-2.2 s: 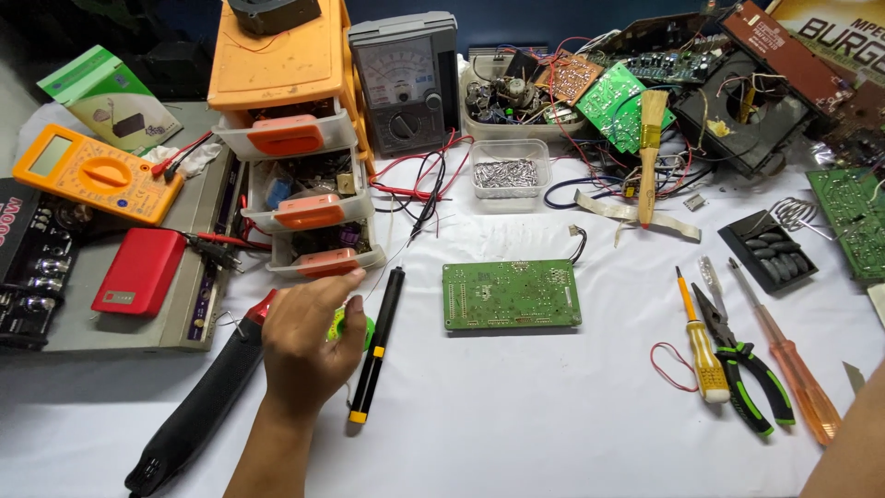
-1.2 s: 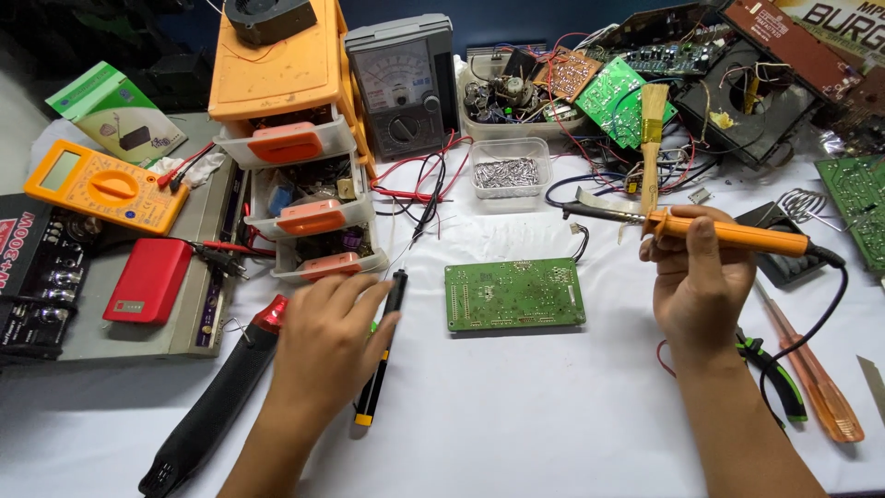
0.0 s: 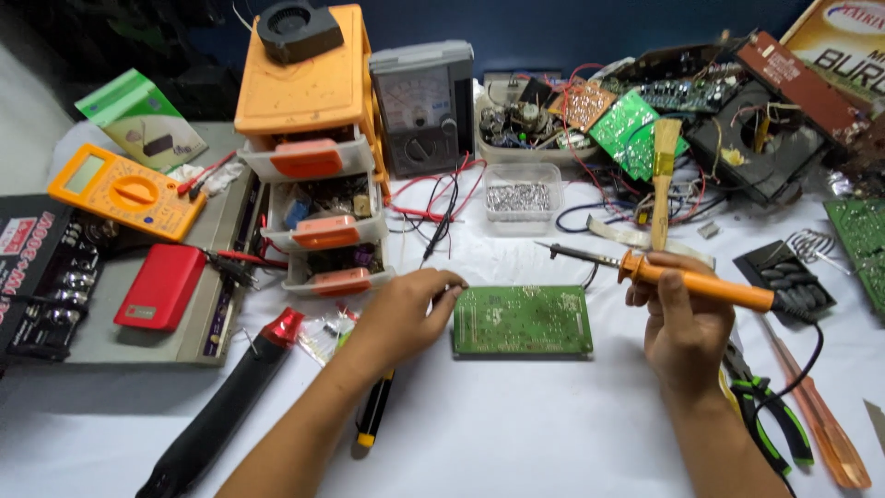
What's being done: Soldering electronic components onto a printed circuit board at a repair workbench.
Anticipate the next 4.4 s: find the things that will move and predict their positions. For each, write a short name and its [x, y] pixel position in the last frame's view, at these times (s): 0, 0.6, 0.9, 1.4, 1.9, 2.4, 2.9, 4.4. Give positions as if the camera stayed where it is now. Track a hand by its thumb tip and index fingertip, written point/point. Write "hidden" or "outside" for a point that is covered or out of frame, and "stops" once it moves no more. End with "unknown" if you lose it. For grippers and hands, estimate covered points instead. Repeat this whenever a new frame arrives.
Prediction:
orange soldering iron: [658, 274] [613, 291] [606, 290] [598, 234] [812, 123] [696, 234] [701, 229] [837, 233]
green rectangular circuit board: [521, 320] [523, 317] [520, 312] [521, 257] stops
black and yellow desoldering pump: [383, 382] [383, 382] [383, 382] [383, 382] [383, 382] [383, 382] [397, 339] [414, 381]
left hand: [458, 292]/[462, 288] [457, 306]/[454, 309] [456, 300]/[463, 309] [456, 252]/[466, 254] [448, 226]/[462, 232] [404, 322]/[399, 321] [467, 374]/[465, 374] [397, 298]/[372, 305]
right hand: [668, 271]/[651, 259] [627, 291]/[613, 279] [620, 295]/[606, 279] [610, 231]/[597, 221] [861, 139]/[824, 120] [715, 226]/[694, 220] [725, 222]/[701, 214] [884, 240]/[836, 223]

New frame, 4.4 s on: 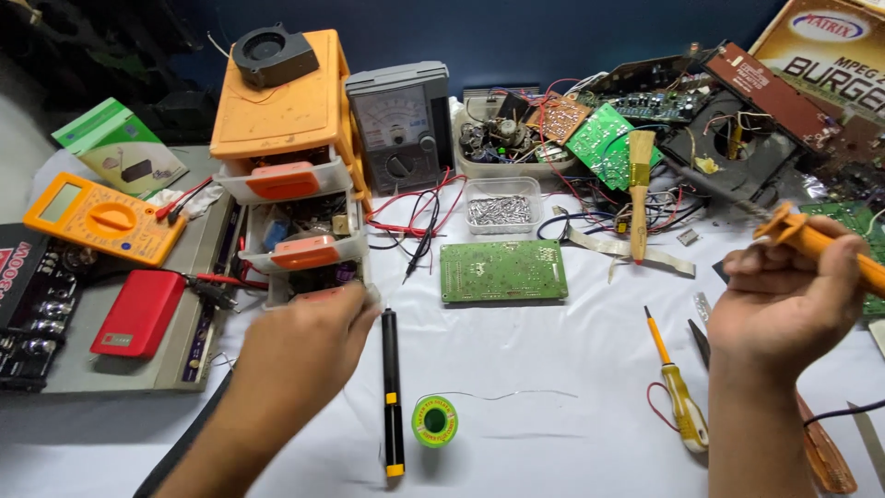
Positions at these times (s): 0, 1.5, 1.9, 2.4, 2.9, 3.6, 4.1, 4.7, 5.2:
orange soldering iron: [802, 238] [779, 246] [711, 214] [642, 223] [596, 252] [598, 257] [595, 255] [590, 260] [590, 247]
left hand: [375, 315]/[350, 324] [518, 370]/[519, 340] [505, 345]/[513, 350] [439, 255]/[443, 230] [437, 272]/[440, 263] [437, 275]/[437, 272] [437, 278]/[437, 273] [439, 275]/[437, 273] [446, 261]/[443, 259]
right hand: [846, 244]/[801, 228] [810, 251]/[781, 235] [742, 206]/[705, 198] [664, 209]/[638, 209] [612, 238]/[588, 241] [618, 246]/[595, 244] [615, 246]/[595, 245] [610, 250]/[587, 250] [611, 238]/[586, 238]

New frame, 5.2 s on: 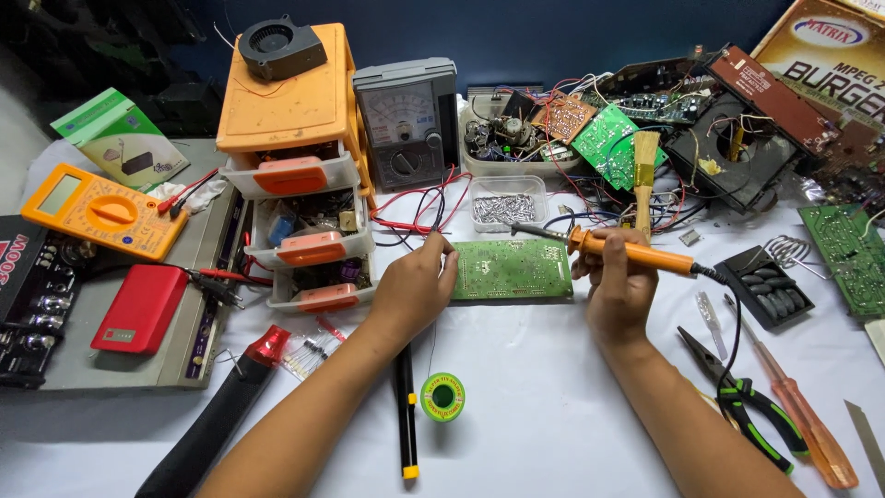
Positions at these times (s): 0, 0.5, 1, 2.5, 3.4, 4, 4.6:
orange soldering iron: [597, 245] [597, 260] [588, 266] [580, 255] [641, 178] [581, 254] [574, 258]
right hand: [618, 236]/[593, 236] [604, 247]/[593, 250] [595, 250]/[582, 256] [590, 241]/[579, 249] [658, 157]/[656, 166] [589, 237]/[575, 248] [583, 241]/[569, 251]

